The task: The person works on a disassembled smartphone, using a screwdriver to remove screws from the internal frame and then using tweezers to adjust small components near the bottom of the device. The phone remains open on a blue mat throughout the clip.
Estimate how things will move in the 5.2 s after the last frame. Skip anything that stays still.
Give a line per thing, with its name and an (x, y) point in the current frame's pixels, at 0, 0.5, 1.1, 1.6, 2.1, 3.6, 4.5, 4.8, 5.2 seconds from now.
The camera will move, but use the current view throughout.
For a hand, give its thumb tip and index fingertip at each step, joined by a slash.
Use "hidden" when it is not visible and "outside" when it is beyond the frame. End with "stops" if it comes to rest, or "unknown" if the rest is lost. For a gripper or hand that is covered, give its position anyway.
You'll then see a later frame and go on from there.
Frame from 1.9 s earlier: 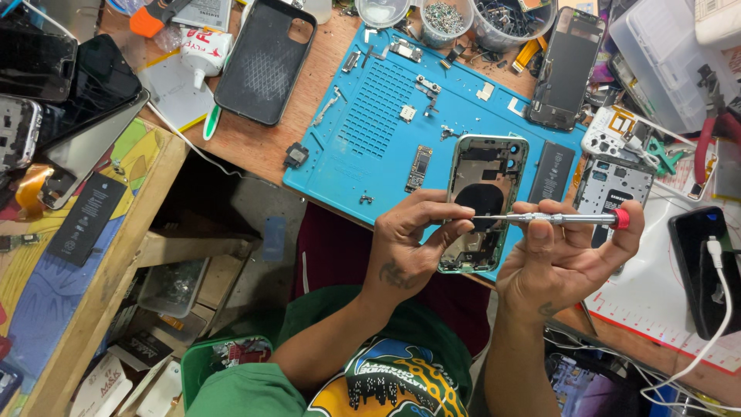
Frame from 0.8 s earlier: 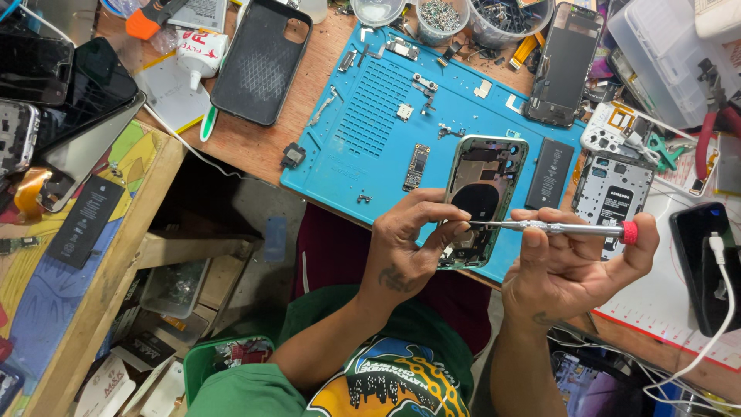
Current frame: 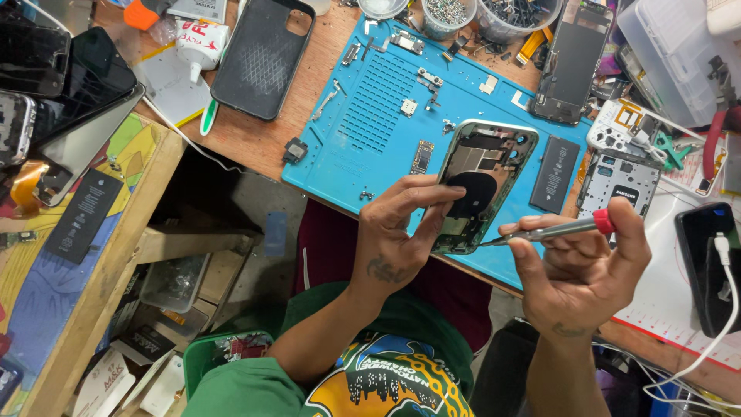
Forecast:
mint green open phone housing: (482, 186) (488, 188) (487, 189) (487, 189) (488, 188) (503, 185) stops
silver screwdriver with red cap: (549, 232) (531, 229) (522, 226) (518, 225) (511, 221) (524, 219) stops
left hand: (445, 209)/(458, 190) (452, 213)/(465, 192) (451, 213)/(465, 192) (450, 214)/(464, 193) (450, 212)/(465, 191) (469, 201)/(452, 188) stops
right hand: (519, 241)/(615, 208) (493, 244)/(581, 194) (487, 245)/(568, 192) (484, 245)/(562, 192) (479, 242)/(547, 190) (493, 218)/(514, 206) (500, 212)/(513, 193) (494, 214)/(509, 200) (504, 225)/(514, 212)

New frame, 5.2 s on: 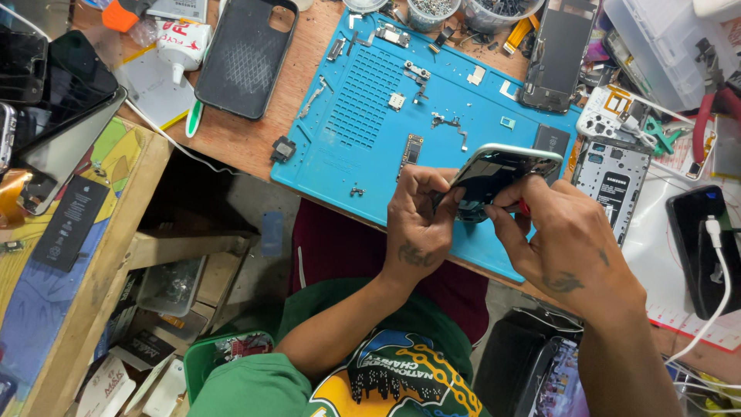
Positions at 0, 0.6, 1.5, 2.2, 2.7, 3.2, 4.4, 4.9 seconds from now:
mint green open phone housing: (494, 176) (493, 175) (496, 177) (369, 144) (380, 141) (405, 147) (473, 171) (472, 170)
silver screwdriver with red cap: (520, 207) (501, 211) (495, 226) (482, 225) (466, 219) (498, 234) stops
left hand: (461, 194)/(444, 188) (459, 196)/(443, 188) (461, 195)/(446, 190) (353, 175)/(328, 175) (358, 175)/(346, 172) (383, 179)/(380, 172) (431, 199)/(441, 189) (432, 198)/(443, 188)
right hand: (497, 218)/(506, 205) (476, 219)/(499, 208) (470, 231)/(497, 209) (468, 224)/(504, 210) (452, 221)/(481, 205) (486, 239)/(525, 226) (475, 237)/(508, 231) (472, 234)/(503, 228)

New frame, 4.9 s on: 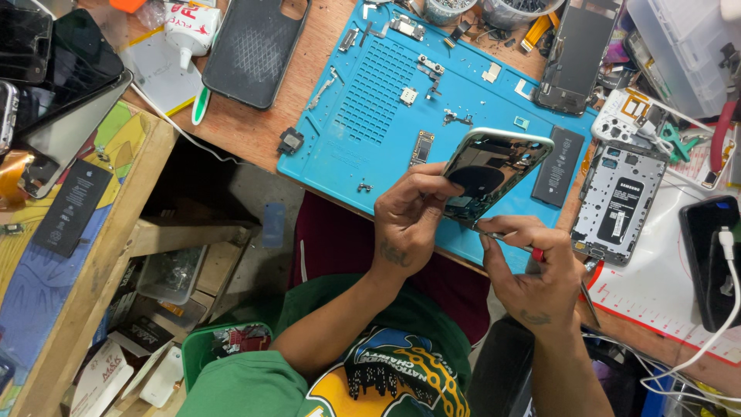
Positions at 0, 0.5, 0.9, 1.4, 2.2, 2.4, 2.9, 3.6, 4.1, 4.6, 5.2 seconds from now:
silver screwdriver with red cap: (508, 240) (508, 240) (508, 240) (509, 239) (508, 238) (508, 238) (520, 239) (546, 226) (551, 229) (553, 232) (557, 232)
left hand: (443, 199)/(456, 190) (444, 197)/(456, 190) (443, 197)/(455, 190) (442, 195)/(455, 188) (443, 196)/(456, 189) (444, 196)/(455, 189) (440, 200)/(456, 190) (474, 208)/(476, 190) (471, 208)/(476, 192) (472, 209)/(477, 195) (475, 212)/(479, 197)
right hand: (483, 239)/(517, 235) (481, 238)/(515, 235) (482, 238)/(516, 235) (485, 237)/(521, 233) (484, 237)/(518, 233) (484, 237)/(520, 235) (502, 237)/(543, 237) (541, 228)/(583, 236) (546, 231)/(591, 238) (550, 232)/(594, 242) (552, 234)/(597, 239)

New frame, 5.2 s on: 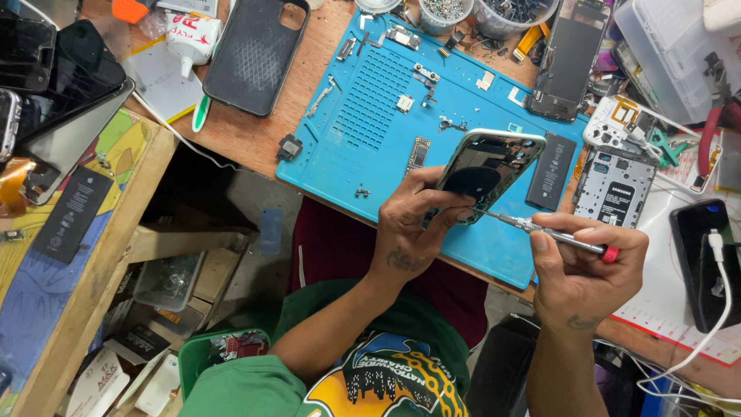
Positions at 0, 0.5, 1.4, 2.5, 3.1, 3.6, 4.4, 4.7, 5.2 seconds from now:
mint green open phone housing: (484, 175) (482, 175) (480, 176) (484, 176) (486, 167) (483, 165) (479, 161) stops
silver screwdriver with red cap: (548, 232) (561, 236) (500, 238) (488, 223) (478, 202) (480, 205) (482, 198) stops
left hand: (468, 213)/(472, 199) (465, 215)/(461, 191) (432, 200)/(454, 192) (430, 202)/(456, 197) (431, 202)/(457, 194) (430, 201)/(457, 196) (427, 196)/(454, 190) stops
right hand: (543, 234)/(587, 238) (555, 233)/(603, 240) (480, 241)/(512, 233) (468, 232)/(486, 206) (455, 211)/(473, 190) (459, 212)/(474, 193) (466, 209)/(476, 184) (457, 201)/(475, 183) (458, 201)/(477, 181)

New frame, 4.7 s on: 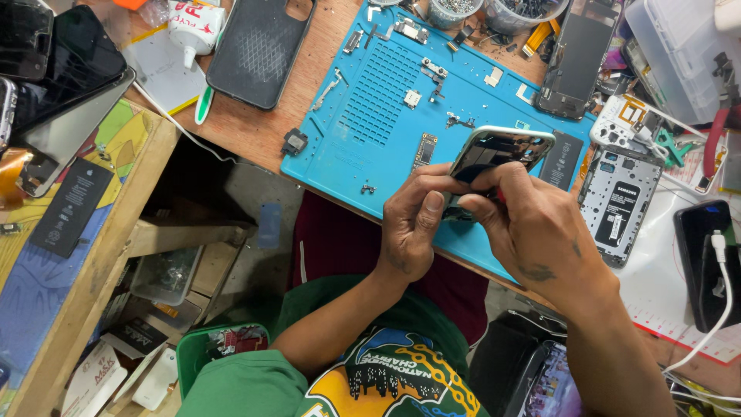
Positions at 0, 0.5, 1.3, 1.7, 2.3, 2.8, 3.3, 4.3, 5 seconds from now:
mint green open phone housing: (493, 159) (495, 157) (489, 162) (490, 165) (489, 164) (500, 165) (496, 175) (507, 181) (518, 184)
silver screwdriver with red cap: (498, 196) (496, 194) (491, 204) (493, 209) (591, 249) (569, 265) (524, 274) (552, 238) (550, 237)
left hand: (437, 196)/(463, 188) (438, 195)/(464, 190) (437, 193)/(462, 190) (438, 196)/(463, 191) (445, 174)/(464, 169) (461, 181)/(481, 158) (461, 187)/(478, 162) (463, 202)/(489, 171) (484, 218)/(488, 157)
right hand: (467, 201)/(486, 182) (468, 201)/(489, 181) (468, 208)/(493, 189) (469, 211)/(494, 191) (585, 245)/(632, 238) (546, 264)/(559, 233) (487, 261)/(502, 242) (523, 237)/(524, 221) (502, 245)/(513, 231)

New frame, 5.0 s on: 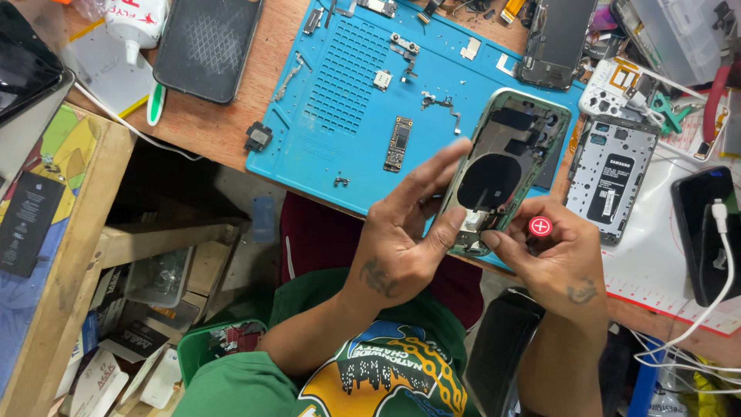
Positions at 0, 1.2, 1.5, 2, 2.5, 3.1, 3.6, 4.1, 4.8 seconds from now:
mint green open phone housing: (500, 174) (476, 171) (473, 176) (481, 184) (461, 183) (455, 182) (456, 177) stops
silver screwdriver with red cap: (540, 228) (551, 193) (540, 184) (534, 187) (512, 187) (509, 188) (519, 202) stops
left hand: (458, 217)/(460, 149) (435, 249)/(440, 146) (442, 250)/(445, 153) (449, 256)/(457, 169) (431, 251)/(435, 169) (423, 243)/(427, 181) (418, 235)/(422, 195) stops
right hand: (489, 237)/(501, 221) (538, 198)/(559, 150) (533, 192)/(554, 151) (529, 191)/(546, 158) (511, 191)/(522, 160) (507, 192)/(520, 162) (455, 234)/(464, 218) (427, 242)/(435, 224) (432, 243)/(428, 228)

